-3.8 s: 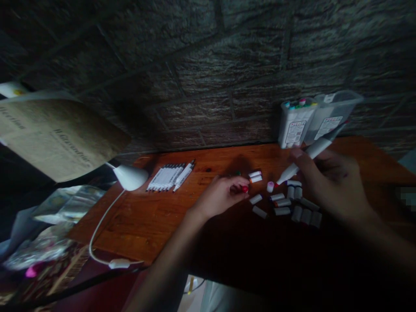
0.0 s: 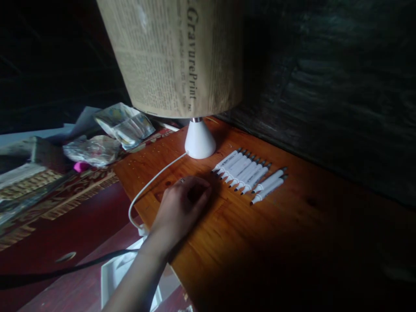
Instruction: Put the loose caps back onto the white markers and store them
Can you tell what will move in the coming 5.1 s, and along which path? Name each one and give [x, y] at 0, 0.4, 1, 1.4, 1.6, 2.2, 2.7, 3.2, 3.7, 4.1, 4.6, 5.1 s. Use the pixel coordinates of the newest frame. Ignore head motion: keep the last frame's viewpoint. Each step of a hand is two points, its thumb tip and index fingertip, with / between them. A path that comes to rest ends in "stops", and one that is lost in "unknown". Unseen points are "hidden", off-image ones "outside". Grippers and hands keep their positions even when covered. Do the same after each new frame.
left hand: [210, 191]/[209, 189] outside/[390, 290] outside outside outside outside unknown

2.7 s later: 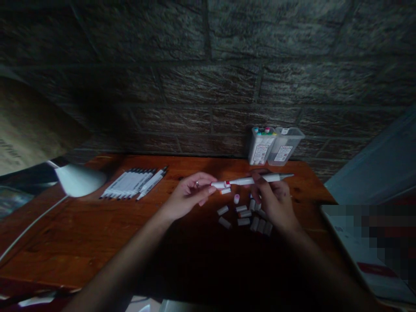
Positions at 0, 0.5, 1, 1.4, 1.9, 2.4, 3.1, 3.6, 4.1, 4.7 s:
white marker with red tip: [259, 179] [247, 183] [250, 190] [252, 198] [254, 193] [252, 189] [256, 192] [254, 197] [257, 197] [248, 175]
white cap with red end: [218, 185] [216, 185] [226, 196] [226, 206] [224, 186] [226, 188] [227, 192] [224, 193] [227, 192] [221, 180]
left hand: [216, 189]/[216, 183] [219, 196]/[217, 188] [223, 201]/[225, 193] [219, 205]/[230, 210] [219, 185]/[228, 192] [222, 192]/[226, 183] [220, 187]/[230, 205] [218, 183]/[215, 211] [221, 186]/[219, 211] [218, 182]/[222, 190]
right hand: [251, 174]/[248, 180] [240, 182]/[239, 195] [242, 182]/[251, 197] [244, 187]/[253, 202] [240, 185]/[244, 201] [243, 181]/[247, 196] [246, 181]/[251, 197] [246, 184]/[253, 207] unknown

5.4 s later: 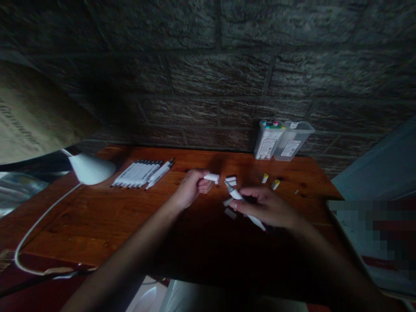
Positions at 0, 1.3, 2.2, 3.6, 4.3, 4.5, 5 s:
white marker with red tip: [246, 208] [238, 199] [268, 190] [225, 179] [218, 172] stops
white cap with red end: [212, 178] [238, 174] [283, 173] [222, 157] [203, 156] [203, 156] [200, 158]
white cap with red end: hidden hidden hidden [272, 222] [266, 213] [261, 192] [260, 178]
left hand: [210, 172]/[199, 184] [199, 162]/[212, 177] [208, 168]/[215, 179] [227, 177]/[227, 169] [216, 168]/[206, 149] [213, 165]/[205, 154] [214, 167]/[207, 157]
right hand: [231, 205]/[233, 212] [234, 196]/[224, 190] [300, 155]/[278, 190] [267, 217]/[268, 210] [265, 219]/[262, 216] [258, 194]/[251, 199] [261, 174]/[253, 165]

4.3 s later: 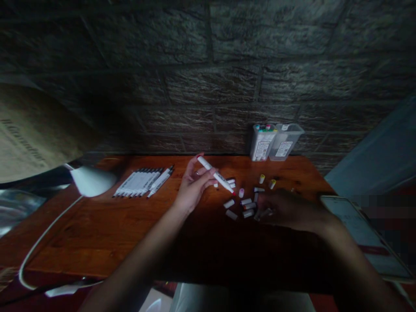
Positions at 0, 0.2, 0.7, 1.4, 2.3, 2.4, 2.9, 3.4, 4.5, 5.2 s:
white marker with red tip: [217, 176] [218, 175] [218, 175] [218, 170] [240, 197] [246, 200] [248, 206] [236, 183] [232, 186] [241, 193]
white cap with red end: [203, 162] [202, 162] [200, 164] [198, 165] [218, 196] [223, 199] [227, 207] [215, 188] [212, 191] hidden
white cap with red end: [265, 212] [258, 192] [257, 179] [252, 173] [262, 198] [269, 201] [267, 206] [257, 177] [253, 184] [258, 191]
left hand: [216, 172]/[205, 155] [212, 170]/[204, 160] [213, 172]/[206, 162] [212, 169]/[203, 163] [236, 202]/[238, 196] [239, 207]/[242, 199] [241, 213]/[249, 202] [230, 193]/[233, 184] [228, 194]/[230, 185] [232, 195]/[233, 197]
right hand: [264, 218]/[262, 215] [256, 195]/[250, 200] [258, 176]/[249, 167] [257, 173]/[257, 168] [270, 162]/[256, 177] [278, 159]/[262, 175] [269, 167]/[259, 189] [262, 166]/[259, 181] [255, 187]/[252, 178] [260, 174]/[253, 176]

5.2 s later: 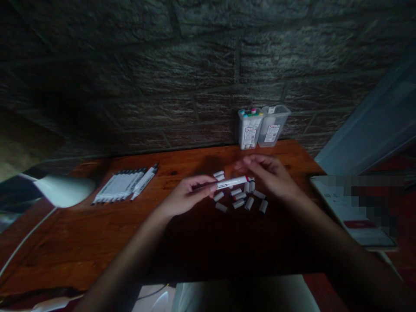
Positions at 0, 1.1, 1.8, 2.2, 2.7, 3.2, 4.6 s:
white marker with red tip: [227, 184] [237, 200] [224, 174] [228, 187] [234, 175] [206, 190] [276, 79]
white cap with red end: hidden [212, 202] [214, 207] [216, 209] [217, 193] [194, 163] [255, 98]
white cap with red end: [244, 179] [258, 199] [236, 167] [240, 167] [251, 158] [215, 218] [299, 60]
left hand: [217, 188]/[219, 189] [232, 205]/[237, 199] [218, 178]/[219, 189] [226, 194]/[234, 197] [221, 190]/[227, 184] [199, 164]/[206, 167] [192, 164]/[194, 162]
right hand: [243, 162]/[237, 165] [253, 152]/[256, 182] [238, 165]/[234, 161] [243, 161]/[238, 158] [252, 153]/[250, 154] [211, 218]/[209, 218] [270, 79]/[275, 82]

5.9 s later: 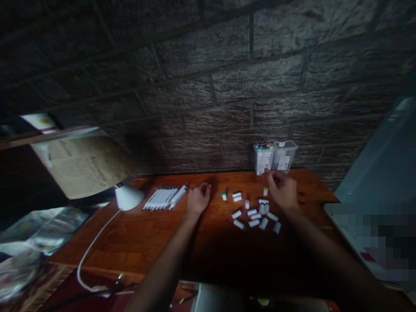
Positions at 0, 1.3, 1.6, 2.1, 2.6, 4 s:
white marker with dark tip: [178, 197] hidden hidden hidden [199, 195] [231, 206]
left hand: [209, 186]/[208, 186] [191, 193]/[183, 195] [194, 193]/[185, 195] [190, 193]/[184, 195] [198, 195]/[198, 198] [233, 204]/[230, 197]
right hand: [266, 172]/[265, 179] [267, 171]/[265, 178] [267, 171]/[265, 177] [266, 171]/[264, 178] [263, 173]/[262, 181] [236, 197]/[234, 196]

